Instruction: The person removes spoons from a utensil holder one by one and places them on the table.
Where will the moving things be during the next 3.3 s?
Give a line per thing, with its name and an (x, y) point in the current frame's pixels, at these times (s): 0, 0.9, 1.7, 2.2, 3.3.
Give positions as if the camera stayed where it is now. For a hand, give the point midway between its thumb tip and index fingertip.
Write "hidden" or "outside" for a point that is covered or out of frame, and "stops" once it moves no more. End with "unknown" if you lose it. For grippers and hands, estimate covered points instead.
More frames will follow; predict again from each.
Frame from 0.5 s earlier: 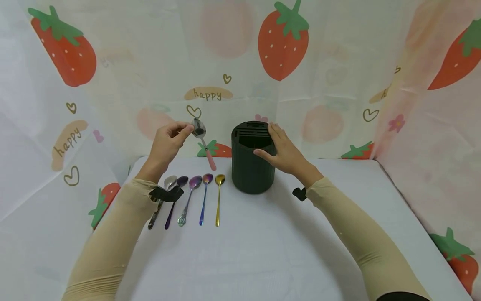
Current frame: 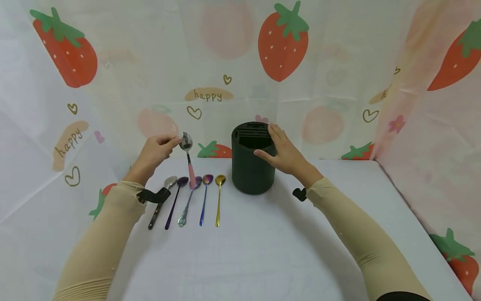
pink-handled spoon: (189, 161) (161, 182) (153, 194) (153, 195) (150, 203)
left hand: (182, 142) (164, 159) (160, 170) (158, 172) (158, 183)

